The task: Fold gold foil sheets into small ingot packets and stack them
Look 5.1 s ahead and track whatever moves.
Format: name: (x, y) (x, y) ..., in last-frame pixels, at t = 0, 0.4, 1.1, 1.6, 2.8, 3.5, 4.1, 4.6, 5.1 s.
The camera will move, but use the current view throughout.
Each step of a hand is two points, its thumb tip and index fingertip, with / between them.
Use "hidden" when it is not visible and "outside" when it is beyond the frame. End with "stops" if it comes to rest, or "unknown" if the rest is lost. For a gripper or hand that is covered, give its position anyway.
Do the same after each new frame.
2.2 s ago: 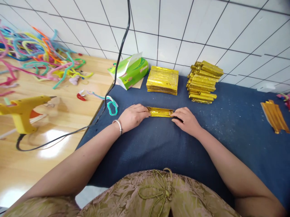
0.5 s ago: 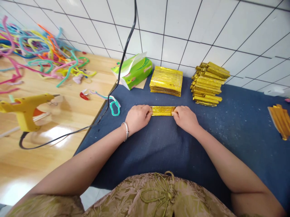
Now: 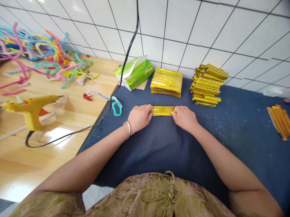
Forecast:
gold foil sheet: (164, 111) (164, 111) (162, 111) (162, 111) (163, 121) (160, 120) stops
left hand: (152, 112)/(151, 113) (154, 115)/(160, 114) (158, 123)/(163, 117) (157, 123)/(162, 117) (158, 121)/(162, 121) (152, 117)/(156, 119) (150, 128)/(152, 126) (151, 123)/(150, 125) (151, 124)/(150, 124)
right hand: (174, 112)/(176, 113) (174, 113)/(177, 113) (170, 118)/(171, 117) (171, 124)/(169, 116) (174, 123)/(167, 114) (174, 121)/(170, 118) (174, 123)/(171, 122) (172, 118)/(172, 121) (171, 118)/(172, 119)

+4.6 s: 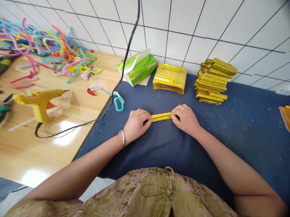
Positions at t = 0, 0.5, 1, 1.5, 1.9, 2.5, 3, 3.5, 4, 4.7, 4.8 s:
gold foil sheet: (161, 116) (162, 117) (163, 116) (162, 117) (161, 117) (161, 116) (160, 115) (160, 116) (178, 114) (222, 102) (222, 103)
left hand: (152, 119)/(151, 121) (152, 120)/(151, 120) (150, 120)/(158, 117) (152, 122)/(156, 120) (152, 124)/(156, 121) (152, 123)/(153, 120) (152, 115)/(150, 117) (152, 119)/(151, 119) (176, 117)/(172, 116) (219, 106)/(210, 112) (219, 106)/(210, 112)
right hand: (174, 115)/(173, 118) (173, 115)/(173, 116) (173, 114)/(172, 112) (172, 117)/(168, 115) (172, 119)/(169, 117) (172, 118)/(170, 117) (170, 113)/(171, 115) (168, 116)/(166, 113) (181, 116)/(179, 115) (243, 100)/(228, 102) (240, 97)/(227, 100)

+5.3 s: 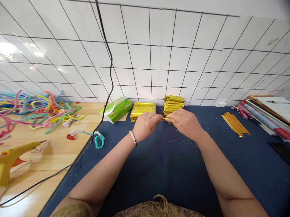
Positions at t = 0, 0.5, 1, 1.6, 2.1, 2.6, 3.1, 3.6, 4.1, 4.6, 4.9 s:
gold foil sheet: (164, 119) (163, 112) (158, 115) (160, 120) (162, 119) (158, 116) (155, 114) (153, 115) (157, 116) (163, 120) (159, 120)
left hand: (159, 120)/(162, 119) (152, 112)/(155, 110) (153, 116)/(152, 113) (160, 120)/(163, 117) (161, 121)/(158, 120) (150, 114)/(149, 114) (144, 111)/(144, 111) (142, 108)/(142, 111) (149, 110)/(150, 111) (162, 121)/(163, 122) (156, 117)/(156, 118)
right hand: (169, 120)/(167, 119) (174, 115)/(174, 115) (169, 121)/(173, 122) (163, 123)/(163, 121) (166, 121)/(165, 121) (167, 121)/(167, 120) (165, 121)/(167, 121) (164, 124)/(169, 125) (164, 123)/(168, 123) (163, 123)/(166, 125) (161, 124)/(165, 127)

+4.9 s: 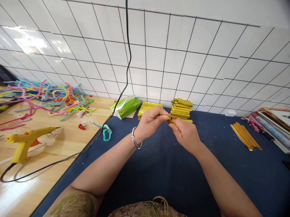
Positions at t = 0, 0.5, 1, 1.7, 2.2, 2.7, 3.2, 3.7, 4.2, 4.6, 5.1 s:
gold foil sheet: (170, 121) (168, 117) (164, 115) (182, 122) (188, 131) (187, 130) (182, 129) (177, 127) (174, 125) (184, 120) (170, 114)
left hand: (168, 117)/(168, 118) (162, 111)/(162, 111) (155, 104)/(155, 104) (174, 130)/(170, 131) (184, 144)/(180, 154) (182, 143)/(176, 149) (181, 137)/(180, 143) (179, 129)/(178, 137) (176, 126)/(176, 132) (176, 127)/(176, 132) (160, 112)/(157, 111)
right hand: (171, 124)/(173, 129) (172, 124)/(173, 127) (173, 124)/(171, 123) (193, 114)/(194, 117) (195, 115)/(198, 123) (195, 113)/(198, 122) (186, 117)/(191, 125) (177, 121)/(182, 129) (175, 121)/(174, 126) (196, 112)/(191, 115) (185, 119)/(184, 121)

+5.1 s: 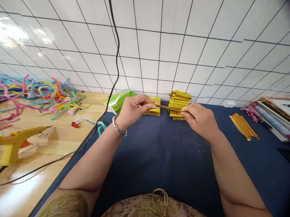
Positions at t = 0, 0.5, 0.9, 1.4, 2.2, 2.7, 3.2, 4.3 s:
gold foil sheet: (167, 107) (168, 108) (168, 110) (166, 115) (166, 118) (166, 118) (166, 115) (157, 121)
left hand: (156, 106)/(153, 105) (153, 107)/(150, 109) (159, 111)/(156, 111) (161, 115)/(155, 116) (164, 120)/(162, 118) (163, 120)/(162, 120) (152, 115)/(162, 114) (148, 121)/(146, 121)
right hand: (184, 113)/(182, 115) (186, 112)/(187, 115) (179, 114)/(180, 110) (172, 118)/(174, 119) (171, 119)/(171, 119) (172, 121)/(170, 122) (177, 119)/(172, 117) (165, 124)/(167, 124)

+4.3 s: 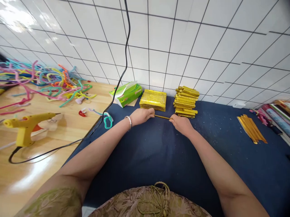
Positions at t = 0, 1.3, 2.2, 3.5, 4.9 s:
gold foil sheet: (163, 117) (159, 124) (157, 121) (159, 122) (156, 119)
left hand: (154, 116)/(152, 116) (158, 123)/(156, 124) (151, 120)/(151, 119) (158, 123)/(156, 123) (149, 119)/(148, 118)
right hand: (171, 121)/(173, 120) (160, 125)/(162, 126) (163, 124)/(162, 122) (161, 125)/(161, 123) (164, 123)/(164, 122)

